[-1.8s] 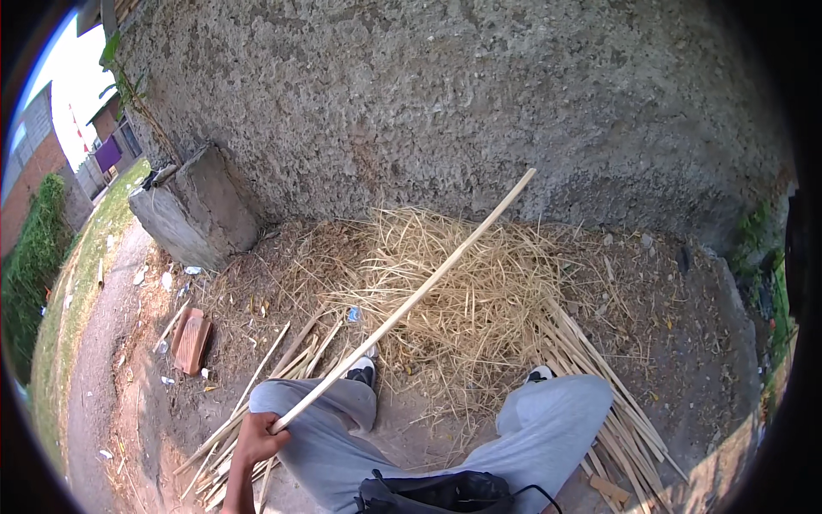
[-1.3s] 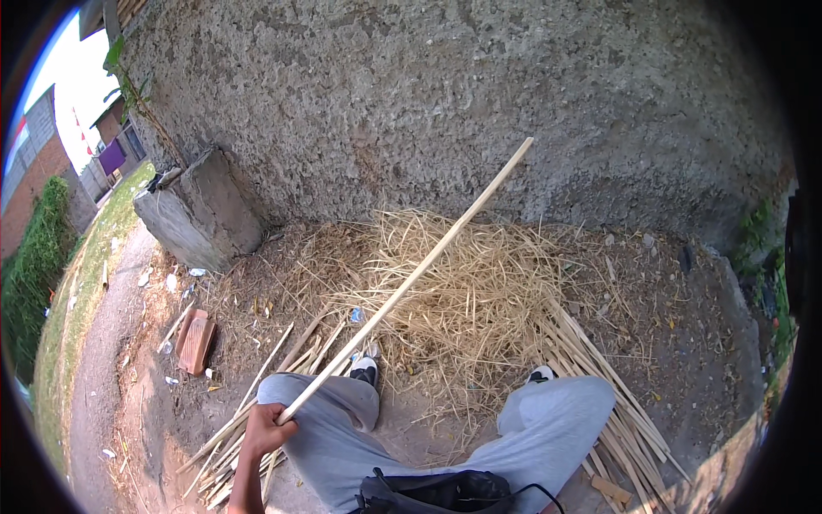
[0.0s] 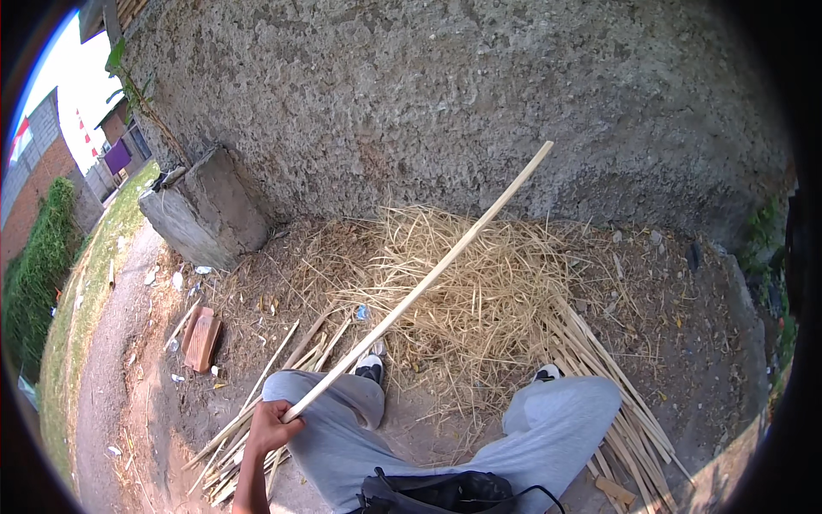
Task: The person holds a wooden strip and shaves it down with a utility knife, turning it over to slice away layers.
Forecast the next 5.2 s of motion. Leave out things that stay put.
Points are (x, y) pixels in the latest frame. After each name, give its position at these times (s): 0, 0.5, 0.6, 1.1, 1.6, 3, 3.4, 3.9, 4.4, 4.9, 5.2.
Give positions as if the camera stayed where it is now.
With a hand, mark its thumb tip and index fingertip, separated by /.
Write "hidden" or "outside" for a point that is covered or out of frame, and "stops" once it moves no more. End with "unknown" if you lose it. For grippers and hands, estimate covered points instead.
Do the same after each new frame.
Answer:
long pale wooden strip: (423, 285) (421, 283) (423, 284) (420, 281) (419, 281) (420, 268) (415, 268) (383, 271) (395, 268) (394, 255) (427, 246)
green utility knife: hidden hidden hidden hidden hidden outside outside outside (570, 496) (601, 473) (641, 418)
left hand: (301, 422)/(296, 422) (303, 422)/(296, 424) (302, 421)/(295, 423) (301, 420)/(295, 422) (301, 422)/(295, 423) (297, 421)/(290, 425) (297, 417)/(289, 422) (284, 420)/(276, 425) (294, 419)/(288, 424) (310, 410)/(304, 413) (349, 394)/(346, 399)
right hand: (566, 436)/(567, 438) (564, 437)/(566, 439) (564, 438)/(565, 440) (564, 438)/(565, 441) (565, 438)/(565, 443) (580, 438)/(574, 444) (586, 436)/(585, 442) (548, 482)/(561, 479) (529, 503)/(537, 503) (605, 442)/(603, 448) (641, 348)/(639, 348)

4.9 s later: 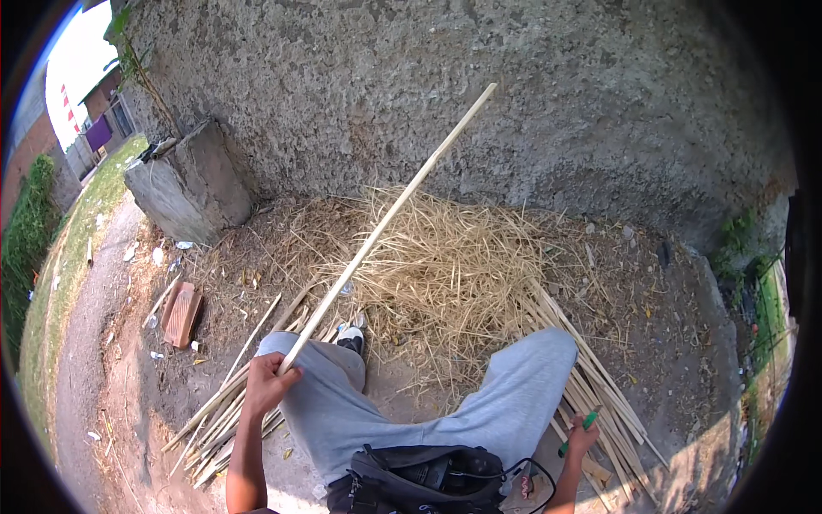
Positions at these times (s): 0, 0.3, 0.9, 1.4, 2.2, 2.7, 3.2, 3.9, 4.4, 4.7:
long pale wooden strip: (385, 222) (417, 213) (471, 219) (455, 242) (448, 255) (454, 254) (450, 259) (450, 261) (457, 261) (459, 259)
green utility knife: (579, 432) (616, 340) (482, 253) (478, 251) (464, 265) (468, 262) (469, 257) (473, 253) (482, 244) (483, 238)
left hand: (300, 371)/(294, 374) (341, 351)/(337, 358) (396, 333)/(382, 337) (429, 267)/(429, 275) (425, 278)/(427, 287) (437, 294)/(445, 305) (425, 280)/(442, 302) (436, 296)/(439, 308) (424, 301)/(427, 321) (417, 305)/(420, 331)
right hand: (579, 415)/(577, 420) (610, 318)/(608, 319) (450, 241)/(454, 248) (447, 247)/(452, 250) (433, 270)/(441, 275) (440, 268)/(447, 268) (442, 262)/(448, 265) (448, 261)/(455, 263) (463, 248)/(468, 255) (468, 245)/(473, 252)

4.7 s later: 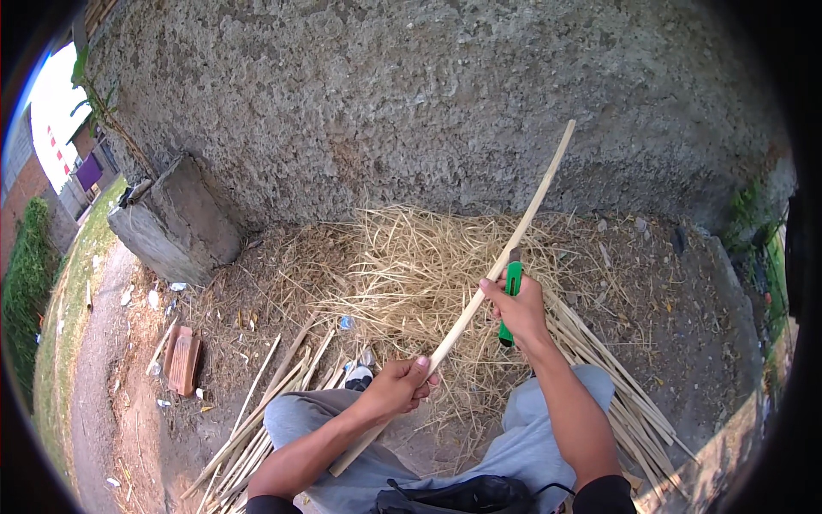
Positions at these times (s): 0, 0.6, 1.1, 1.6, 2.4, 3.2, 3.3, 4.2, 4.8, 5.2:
long pale wooden strip: (475, 302) (450, 295) (457, 288) (461, 286) (456, 299) (440, 293) (439, 295) (439, 297) (436, 299) (429, 299)
green utility knife: (511, 297) (494, 307) (479, 319) (472, 345) (478, 339) (462, 338) (462, 338) (469, 336) (472, 332) (466, 323)
left hand: (430, 362)/(436, 388) (414, 350)/(423, 374) (421, 342)/(430, 365) (433, 364)/(438, 364) (451, 360)/(450, 360) (444, 344)/(439, 351) (444, 344)/(440, 351) (424, 338)/(436, 348) (428, 336)/(429, 348) (421, 333)/(423, 348)
right hand: (484, 283)/(491, 289) (484, 297)/(478, 288) (478, 323)/(476, 318) (459, 349)/(472, 344) (477, 341)/(481, 341) (466, 340)/(467, 342) (467, 339)/(468, 341) (474, 340)/(473, 340) (473, 328)/(473, 329) (468, 322)/(467, 321)

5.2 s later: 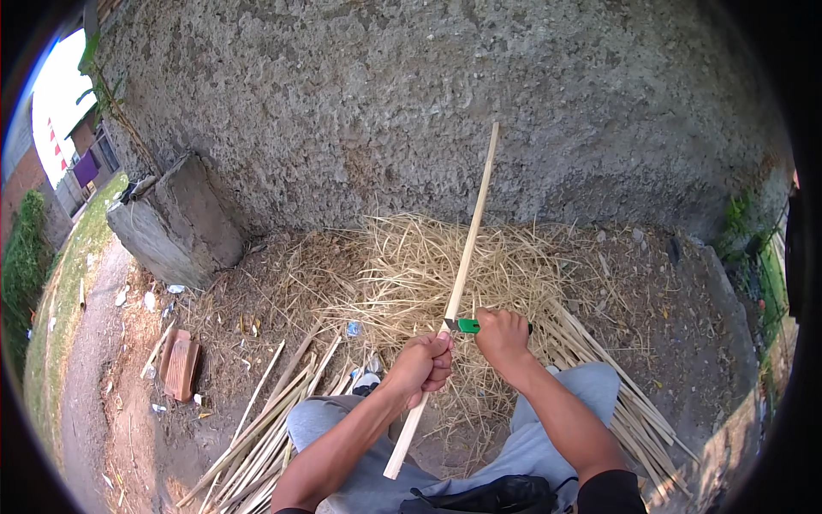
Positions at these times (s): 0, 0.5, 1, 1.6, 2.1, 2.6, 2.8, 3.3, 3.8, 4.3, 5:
long pale wooden strip: (455, 301) (457, 301) (454, 298) (447, 298) (444, 292) (451, 289) (452, 285) (458, 272) (455, 282) (462, 294) (471, 297)
green utility knife: (484, 326) (486, 327) (488, 292) (485, 274) (486, 252) (501, 219) (499, 207) (506, 188) (507, 192) (498, 319) (496, 332)
left hand: (447, 335)/(449, 349) (449, 334)/(451, 348) (443, 335)/(445, 350) (436, 334)/(437, 346) (431, 337)/(432, 347) (436, 339)/(437, 352) (433, 340)/(434, 352) (440, 344)/(440, 358) (436, 341)/(443, 352) (449, 338)/(456, 349) (457, 341)/(466, 354)
right hand: (486, 325)/(484, 324) (487, 324)/(486, 326) (492, 289)/(489, 290) (490, 268)/(489, 272) (490, 247)/(491, 252) (502, 216)/(502, 220) (504, 206)/(505, 210) (509, 190)/(511, 193) (505, 208)/(509, 210) (501, 323)/(497, 321) (502, 332)/(501, 333)

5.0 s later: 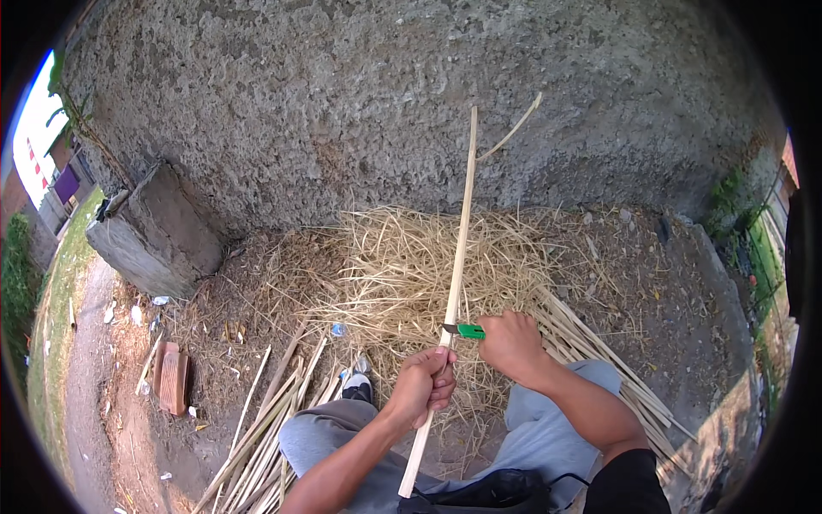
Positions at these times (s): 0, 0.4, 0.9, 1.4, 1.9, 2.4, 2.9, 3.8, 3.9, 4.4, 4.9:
long pale wooden strip: (453, 301) (455, 304) (451, 302) (450, 299) (443, 295) (453, 282) (463, 286) (472, 350) (480, 363) (425, 362) (455, 366)
green utility knife: (483, 334) (479, 337) (477, 320) (481, 265) (481, 216) (492, 176) (509, 184) (569, 216) (577, 222) (533, 283) (519, 286)
left hand: (442, 348)/(451, 362) (445, 346)/(452, 363) (441, 344)/(450, 365) (443, 345)/(450, 367) (432, 346)/(439, 371) (436, 355)/(440, 378) (438, 363)/(441, 384) (389, 468)/(389, 490) (382, 480)/(381, 499) (350, 500)/(352, 512) outside
right hand: (490, 334)/(488, 334) (484, 338)/(483, 339) (480, 316)/(480, 318) (486, 261)/(487, 266) (484, 214)/(484, 217) (495, 180)/(495, 179) (505, 193)/(507, 198) (570, 215)/(570, 215) (579, 222)/(580, 220) (534, 284)/(535, 284) (521, 283)/(520, 283)

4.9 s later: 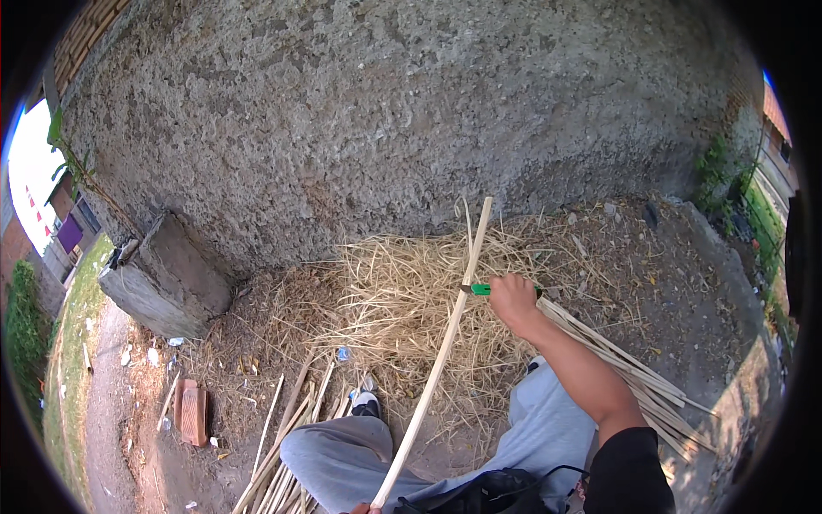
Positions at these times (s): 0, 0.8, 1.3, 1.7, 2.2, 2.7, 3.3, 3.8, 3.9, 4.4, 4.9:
long pale wooden strip: (438, 366) (429, 333) (456, 319) (466, 317) (457, 303) (433, 296) (443, 290) (429, 297) (428, 297) (431, 303) (442, 310)
green utility knife: (496, 290) (486, 299) (484, 298) (510, 275) (504, 279) (467, 325) (461, 342) (458, 347) (458, 345) (464, 336) (471, 301)
left hand: (379, 510)/(381, 509) (384, 480)/(384, 491) (415, 402)/(419, 402) (433, 369)/(450, 380) (456, 390)/(433, 402) (446, 370)/(427, 384) (450, 371)/(430, 383) (455, 375)/(425, 377) (454, 378)/(427, 378) (454, 385)/(435, 377) (464, 386)/(445, 375)
right hand: (497, 287)/(497, 288) (459, 303)/(474, 314) (458, 289)/(457, 296) (489, 257)/(488, 264) (485, 284)/(486, 282) (461, 329)/(466, 323) (457, 343)/(459, 340) (457, 346)/(461, 349) (457, 344)/(461, 348) (459, 332)/(462, 331) (467, 300)/(468, 303)

